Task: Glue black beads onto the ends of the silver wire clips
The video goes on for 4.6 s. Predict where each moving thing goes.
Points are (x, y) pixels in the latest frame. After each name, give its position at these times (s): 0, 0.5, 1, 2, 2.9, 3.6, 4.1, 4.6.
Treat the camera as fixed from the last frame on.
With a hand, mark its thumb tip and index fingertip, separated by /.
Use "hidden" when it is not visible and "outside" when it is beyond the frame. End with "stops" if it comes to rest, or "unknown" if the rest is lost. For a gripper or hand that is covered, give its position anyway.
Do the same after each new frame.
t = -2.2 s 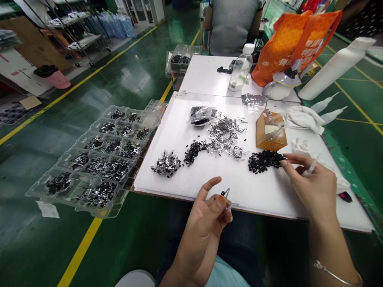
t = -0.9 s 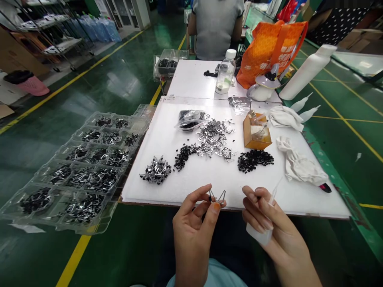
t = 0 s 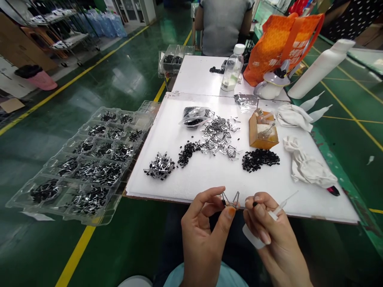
silver wire clip: (231, 200) (245, 211) (234, 204) (218, 194) (226, 200) (222, 197) (245, 209) hidden
translucent glue bottle with thin nozzle: (259, 230) (266, 230) (270, 228) (309, 150) (294, 201) (316, 137) (266, 215) (268, 220)
thin metal needle: (258, 106) (258, 106) (258, 106) (288, 133) (257, 189) (284, 125) hidden hidden
small black bead: (255, 204) (249, 214) (252, 214) (226, 195) (233, 201) (230, 199) (247, 211) (254, 212)
left hand: (233, 203)/(223, 191) (236, 219)/(244, 207) (237, 221)/(252, 214) (219, 193)/(211, 183) (226, 201)/(218, 192) (225, 198)/(213, 189) (233, 217)/(245, 209) (236, 220)/(253, 214)
right hand: (253, 202)/(253, 205) (248, 217)/(251, 217) (249, 216)/(253, 215) (283, 133)/(287, 126) (307, 174)/(290, 181) (295, 120)/(289, 121) (248, 218)/(235, 199) (248, 216)/(247, 212)

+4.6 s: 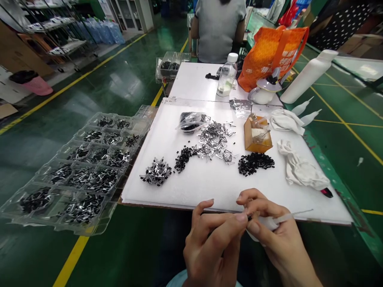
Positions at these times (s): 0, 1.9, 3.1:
translucent glue bottle with thin nozzle: (263, 226) (285, 218) (241, 218)
crumpled white cloth: (302, 169) (243, 196) (219, 214)
left hand: (233, 226)/(248, 220) (234, 182)/(240, 181) (220, 192)/(214, 189)
right hand: (244, 221)/(243, 217) (255, 206)/(258, 203) (229, 216)/(219, 192)

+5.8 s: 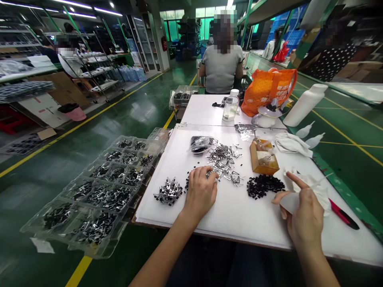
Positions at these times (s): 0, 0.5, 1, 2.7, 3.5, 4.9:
silver wire clip: (209, 174) (210, 175) (218, 217) (258, 240) (259, 242) (256, 239)
translucent glue bottle with thin nozzle: (291, 203) (295, 196) (319, 206) outside hidden outside
left hand: (213, 182)/(220, 179) (208, 177)/(212, 174) (217, 215)/(215, 210) (253, 246)/(250, 225) (255, 247)/(253, 226) (252, 245)/(249, 225)
right hand: (305, 185)/(287, 174) (297, 184)/(303, 173) (295, 189)/(307, 186) outside/(317, 274) unknown

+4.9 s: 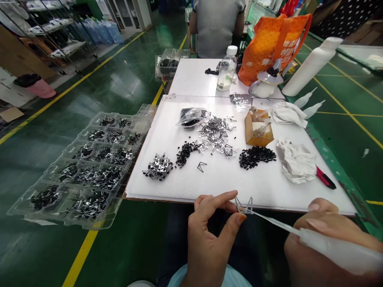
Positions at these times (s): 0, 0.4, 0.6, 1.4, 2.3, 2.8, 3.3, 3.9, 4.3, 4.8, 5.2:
silver wire clip: (244, 206) (242, 204) (242, 204) (240, 203) (227, 203) (218, 202) (216, 199) (220, 197) (219, 194) (221, 194) (231, 197)
translucent glue bottle with thin nozzle: (342, 254) (350, 247) (349, 245) (344, 245) (233, 197) (192, 151) (197, 153) (259, 199) (269, 217) (272, 222) (268, 220)
small black bead: hidden hidden hidden hidden hidden hidden hidden (245, 180) (261, 195) (267, 203) (259, 202)
left hand: (240, 211)/(238, 194) (236, 206)/(236, 191) (236, 207)/(236, 191) (235, 206)/(234, 190) (220, 205)/(224, 189) (214, 202)/(215, 188) (212, 201)/(215, 186) (214, 194)/(215, 187) (217, 193)/(217, 190) (220, 194)/(218, 192) (229, 198)/(228, 197)
right hand: (362, 258)/(303, 226) outside/(307, 227) outside/(306, 224) (376, 259)/(303, 224) (207, 159)/(212, 164) (190, 154)/(188, 152) (192, 155)/(193, 156) (243, 180)/(242, 175) (258, 195)/(256, 190) (264, 204)/(262, 199) (259, 200)/(260, 198)

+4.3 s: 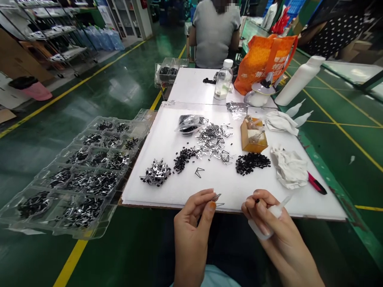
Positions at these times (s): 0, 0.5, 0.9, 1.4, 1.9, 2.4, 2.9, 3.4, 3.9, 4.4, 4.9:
silver wire clip: (217, 200) (219, 200) (229, 203) (232, 204) (246, 213) (247, 213) (247, 214) (244, 214) (231, 217) (223, 209) (225, 208)
translucent glue bottle with thin nozzle: (265, 222) (268, 227) (265, 226) (266, 226) (267, 226) (268, 225) (268, 223) (268, 209) (276, 136) (284, 136) (314, 171)
small black bead: (257, 201) (263, 209) (255, 207) (257, 206) (248, 218) (248, 217) (246, 217) (242, 213) (226, 208) (218, 203) (219, 203)
left hand: (215, 199)/(215, 196) (218, 200)/(216, 198) (227, 204)/(226, 203) (230, 206)/(229, 206) (244, 216)/(244, 212) (243, 217)/(246, 214) (247, 220)/(247, 214) (238, 210)/(238, 211) (226, 205)/(226, 212) (220, 199)/(217, 204) (219, 200)/(218, 204)
right hand: (254, 201)/(252, 195) (261, 209)/(258, 205) (255, 205)/(256, 203) (255, 205)/(256, 207) (244, 214)/(248, 219) (244, 213)/(247, 218) (245, 214)/(247, 217) (263, 190)/(257, 182) (254, 131)/(255, 131) (259, 125)/(259, 129) (292, 170)/(300, 176)

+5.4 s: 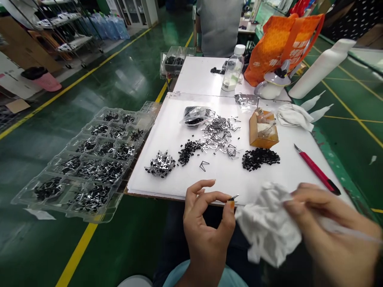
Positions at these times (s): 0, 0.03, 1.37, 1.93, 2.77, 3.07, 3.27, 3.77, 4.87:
silver wire clip: (234, 200) (235, 200) (232, 201) (219, 194) (229, 198) (225, 198) (225, 197) (232, 197) (223, 191)
translucent glue bottle with thin nozzle: (326, 225) (315, 227) (364, 171) (294, 133) (302, 203) (319, 152) (300, 135) (270, 172) (280, 199)
crumpled white cloth: (269, 223) (264, 233) (308, 173) (296, 171) stops
thin metal needle: hidden hidden hidden (264, 123) (258, 189) (290, 134) hidden hidden hidden
small black bead: (232, 199) (232, 199) (228, 197) (215, 189) (225, 194) (222, 196) (221, 195) (224, 192) (216, 187)
left hand: (225, 201)/(230, 201) (226, 201)/(231, 202) (228, 195)/(229, 197) (215, 187)/(214, 191) (224, 192)/(223, 195) (221, 191)/(221, 196) (221, 190)/(219, 195) (227, 191)/(221, 194) (221, 185)/(217, 176)
right hand: (282, 199)/(287, 202) (274, 203)/(279, 205) (323, 157)/(322, 156) (273, 122)/(273, 126) (310, 177)/(293, 183) (306, 129)/(286, 129) (280, 124)/(280, 118) (251, 169)/(253, 171) (269, 176)/(261, 173)

